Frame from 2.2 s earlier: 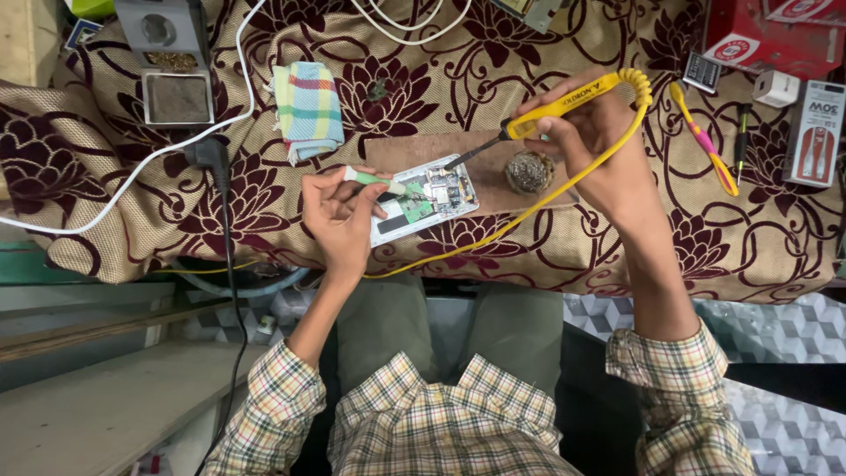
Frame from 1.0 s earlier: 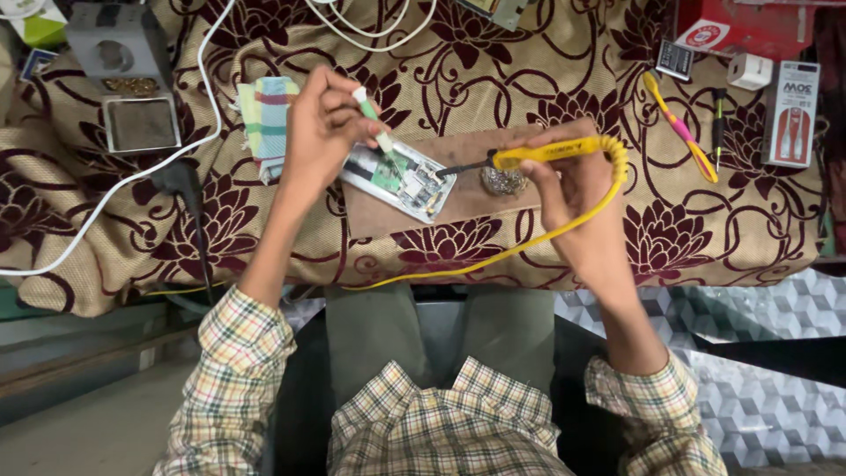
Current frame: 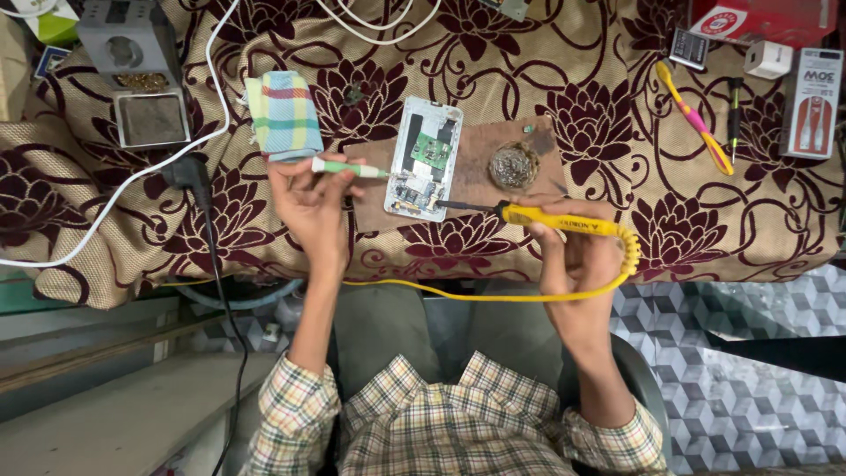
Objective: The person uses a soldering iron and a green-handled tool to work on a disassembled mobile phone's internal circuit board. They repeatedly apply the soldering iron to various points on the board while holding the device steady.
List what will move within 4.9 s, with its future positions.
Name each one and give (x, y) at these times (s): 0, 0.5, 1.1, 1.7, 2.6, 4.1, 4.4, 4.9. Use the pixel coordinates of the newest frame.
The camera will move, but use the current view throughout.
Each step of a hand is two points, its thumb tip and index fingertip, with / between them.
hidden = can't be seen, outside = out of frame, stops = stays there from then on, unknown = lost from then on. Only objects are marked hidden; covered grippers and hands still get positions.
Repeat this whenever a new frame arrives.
yellow soldering iron: (545, 219) (545, 237) (604, 222) (600, 231) (548, 240) (553, 207) stops
green and white screwdriver: (353, 169) (358, 181) (353, 189) stops
left hand: (343, 167)/(311, 165) (354, 180)/(321, 177) (349, 186)/(314, 181) (350, 196)/(318, 191) stops
right hand: (543, 225)/(551, 208) (548, 240)/(563, 226) (602, 222)/(622, 215) (603, 233)/(622, 231) (551, 244)/(569, 235) (552, 210)/(569, 197) (553, 213)/(570, 199) (550, 217)/(566, 204)

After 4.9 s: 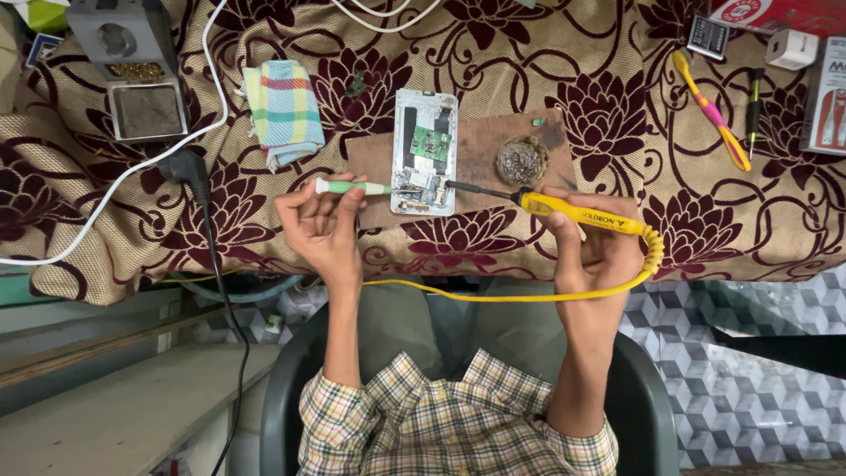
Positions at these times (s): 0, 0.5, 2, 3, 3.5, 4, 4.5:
yellow soldering iron: (560, 209) (556, 212) (620, 201) (537, 221) (522, 220) (515, 223) (521, 219)
left hand: (354, 188)/(318, 187) (347, 184)/(311, 167) (355, 189)/(322, 169) stops
right hand: (560, 214)/(576, 200) (553, 217)/(573, 203) (620, 201)/(643, 195) (536, 226)/(556, 213) (520, 224)/(541, 210) stops

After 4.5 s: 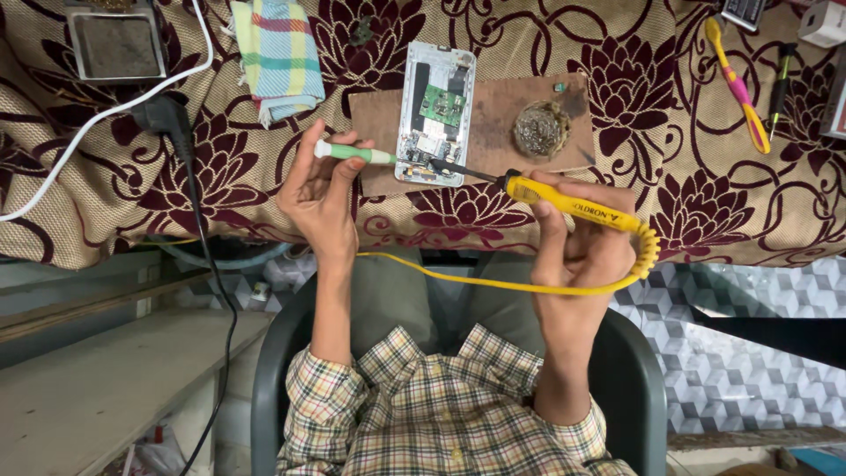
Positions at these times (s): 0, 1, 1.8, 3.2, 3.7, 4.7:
yellow soldering iron: (549, 198) (552, 196) (550, 199) (551, 203) (551, 204) (664, 183)
green and white screwdriver: (356, 153) (356, 155) (341, 144) (369, 104) (361, 109) (362, 112)
left hand: (356, 158)/(319, 119) (355, 158)/(318, 119) (339, 149)/(306, 121) (370, 109)/(338, 86) (358, 110)/(319, 83) (356, 112)/(321, 94)
right hand: (546, 202)/(567, 188) (550, 198)/(571, 181) (550, 202)/(570, 186) (550, 207)/(570, 199) (551, 207)/(571, 199) (667, 178)/(697, 179)

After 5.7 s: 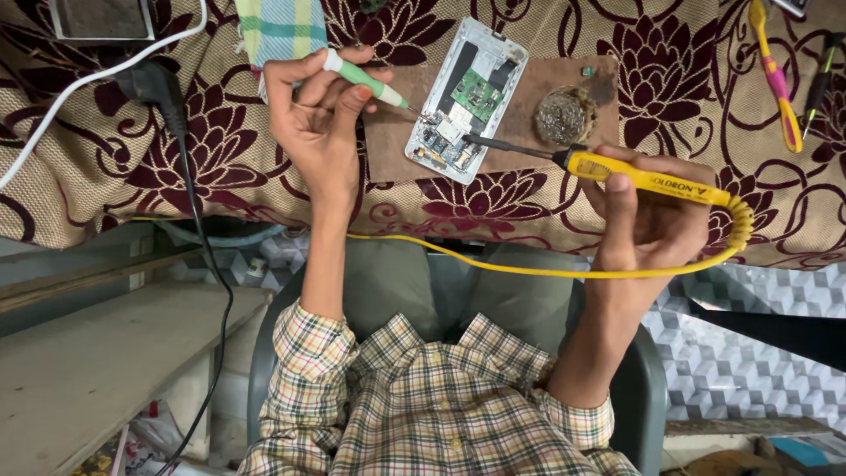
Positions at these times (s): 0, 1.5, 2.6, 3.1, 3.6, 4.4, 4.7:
yellow soldering iron: (619, 175) (602, 170) (609, 165) (615, 165) (615, 166) (690, 187) (721, 181)
left hand: (359, 81)/(325, 62) (379, 89)/(328, 59) (374, 86)/(326, 62) (379, 84)/(331, 60) (379, 83)/(331, 62) (387, 85)/(342, 53) (389, 84)/(343, 53)
right hand: (621, 169)/(638, 171) (596, 170)/(625, 155) (604, 167)/(631, 149) (610, 167)/(640, 149) (613, 171)/(640, 155) (683, 182)/(704, 180) (718, 172)/(740, 173)

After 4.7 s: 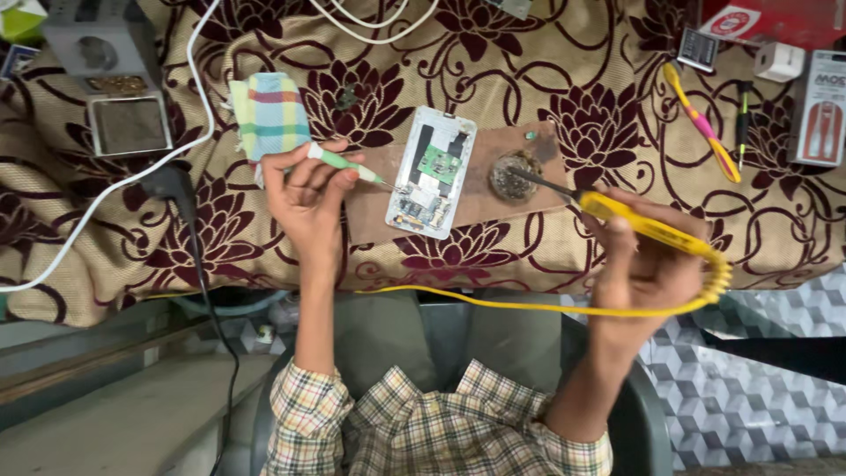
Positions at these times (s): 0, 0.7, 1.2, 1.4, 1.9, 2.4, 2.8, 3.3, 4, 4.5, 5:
yellow soldering iron: (624, 218) (573, 238) (516, 242) (506, 240) (507, 241) (514, 236) (514, 235) (514, 235) (517, 236) stops
right hand: (620, 211)/(637, 210) (567, 238)/(585, 232) (510, 244)/(528, 227) (503, 244)/(517, 230) (509, 244)/(515, 231) (517, 241)/(522, 224) (520, 240)/(525, 224) (518, 240)/(526, 224) (521, 241)/(526, 224) (522, 239)/(532, 223) (522, 235)/(531, 219)

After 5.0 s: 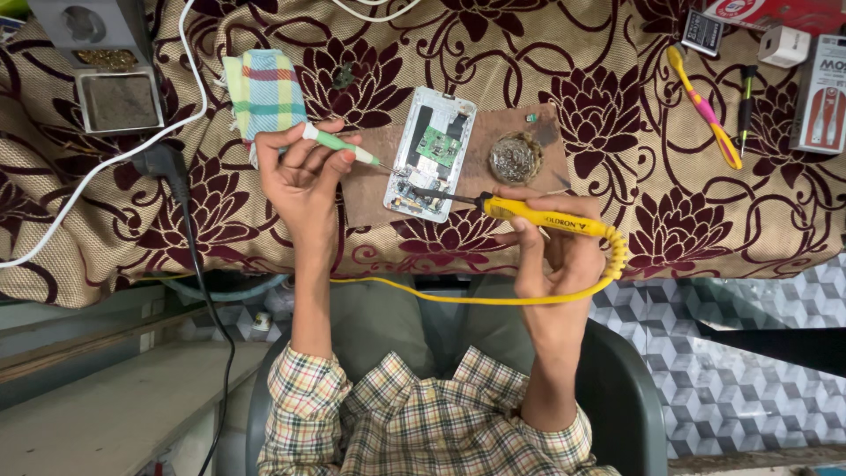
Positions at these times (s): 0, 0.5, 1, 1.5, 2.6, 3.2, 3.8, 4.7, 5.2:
yellow soldering iron: (522, 216) (526, 212) (527, 212) (526, 213) (611, 206) (604, 204) (614, 209) (498, 216) (505, 216)
right hand: (523, 216)/(533, 200) (528, 214)/(540, 198) (528, 213)/(537, 200) (527, 214)/(536, 200) (605, 205)/(626, 198) (598, 201)/(618, 202) (608, 202)/(625, 205) (498, 218)/(512, 204) (506, 222)/(511, 207)

